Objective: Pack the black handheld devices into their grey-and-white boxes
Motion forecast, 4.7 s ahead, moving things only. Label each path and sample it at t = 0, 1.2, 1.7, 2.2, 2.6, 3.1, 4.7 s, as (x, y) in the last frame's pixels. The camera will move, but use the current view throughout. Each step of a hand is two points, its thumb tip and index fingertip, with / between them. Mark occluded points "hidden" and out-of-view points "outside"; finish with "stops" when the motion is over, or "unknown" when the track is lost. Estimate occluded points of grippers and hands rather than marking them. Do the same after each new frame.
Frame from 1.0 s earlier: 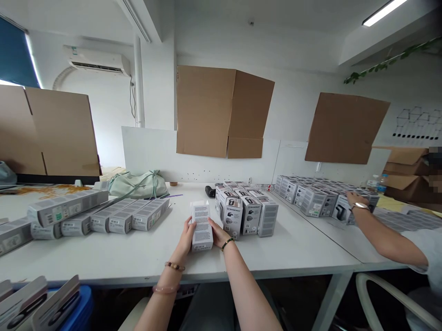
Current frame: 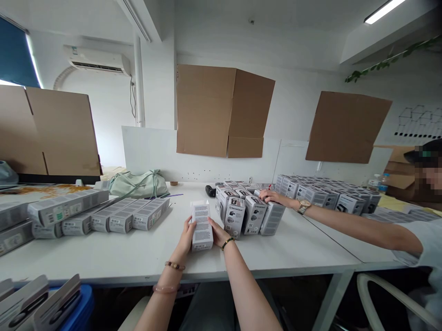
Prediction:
grey-and-white product box: (202, 226) (194, 222) (189, 223) (185, 224) (184, 222) hidden (200, 237)
black handheld device: (210, 191) (210, 191) (209, 191) (208, 194) (200, 197) (200, 164) (200, 219)
left hand: (196, 219)/(193, 216) (192, 218)/(183, 216) unknown
right hand: (206, 220)/(199, 219) (206, 213)/(198, 217) (199, 197)/(202, 194) (201, 196)/(204, 192) (195, 195)/(198, 192) (200, 155)/(201, 150) (205, 215)/(201, 204)

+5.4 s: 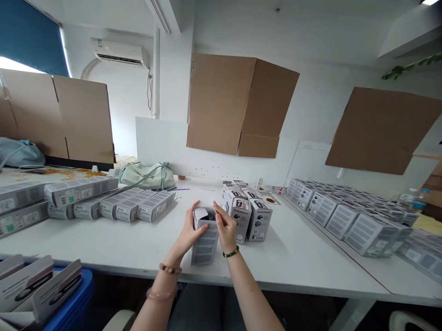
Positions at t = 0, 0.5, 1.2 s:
left hand: (208, 222)/(199, 202) (207, 217)/(205, 208) (201, 224)/(202, 211)
right hand: (217, 213)/(212, 205) (211, 216)/(206, 218) (207, 223)/(205, 221)

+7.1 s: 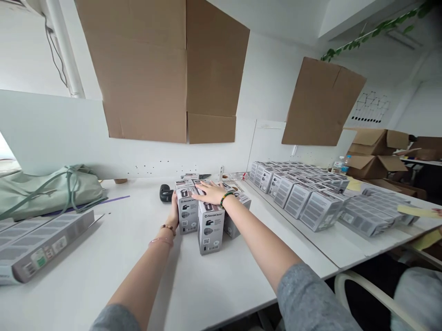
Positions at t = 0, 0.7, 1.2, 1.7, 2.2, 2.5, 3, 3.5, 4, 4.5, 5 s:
grey-and-white product box: (211, 226) (211, 226) (211, 226) (262, 219) (256, 215) (262, 208) (260, 209) (267, 209) stops
bunch of grey-and-white product boxes: (204, 202) (239, 192) (250, 191) (255, 194) (250, 192) (250, 192) (250, 192) (259, 192) stops
grey-and-white product box: hidden (208, 179) (208, 179) (208, 179) (208, 179) (208, 179) (208, 179) (208, 179) (208, 179) (210, 178) (228, 181)
right hand: (189, 197)/(195, 185) (234, 185)/(233, 180) (247, 188)/(246, 181) (270, 178)/(269, 173) (277, 193)/(275, 191) (280, 190)/(275, 187) (261, 210)/(272, 195) (262, 211)/(284, 197) (263, 211)/(282, 197) (273, 210)/(281, 205) (274, 211)/(280, 207)

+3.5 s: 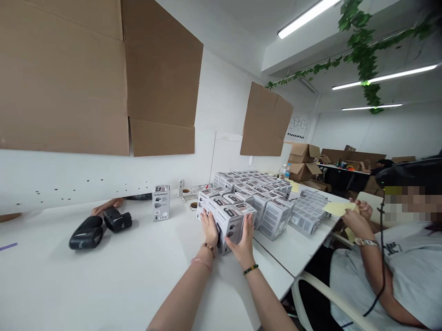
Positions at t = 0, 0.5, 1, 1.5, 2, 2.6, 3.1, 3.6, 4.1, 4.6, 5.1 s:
black handheld device: (87, 234) (87, 234) (87, 234) (87, 234) (87, 233) (84, 261) (49, 322) outside hidden hidden hidden
grey-and-white product box: (162, 202) (162, 202) (165, 199) (190, 200) (193, 204) stops
left hand: (214, 215)/(209, 210) (170, 201)/(149, 195) (167, 203)/(161, 199) (190, 211)/(186, 207) (139, 214)/(135, 205) (112, 244)/(110, 235) outside outside unknown
right hand: (225, 233)/(246, 215) (226, 234)/(243, 215) (235, 232)/(243, 225) (237, 233)/(243, 227) (240, 234)/(244, 230) (238, 239)/(244, 237) (74, 305)/(90, 275) unknown

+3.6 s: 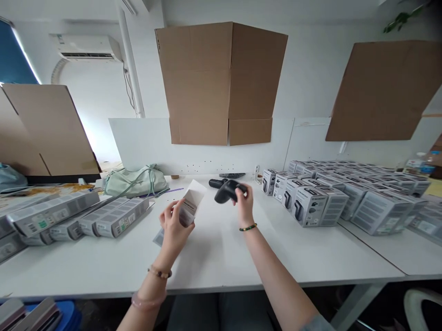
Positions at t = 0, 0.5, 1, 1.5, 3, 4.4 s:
black handheld device: (214, 209) (205, 211) (207, 218) (213, 224) hidden hidden
grey-and-white product box: (178, 219) (207, 243) (211, 245) (212, 246) (272, 215) (286, 201)
grey-and-white product box: (123, 217) (123, 217) (123, 217) (123, 217) (123, 217) (201, 211)
left hand: (188, 220)/(184, 200) (216, 233)/(191, 220) (214, 229)/(190, 210) (204, 227)/(203, 222) (154, 213)/(152, 209) (203, 203)/(191, 185)

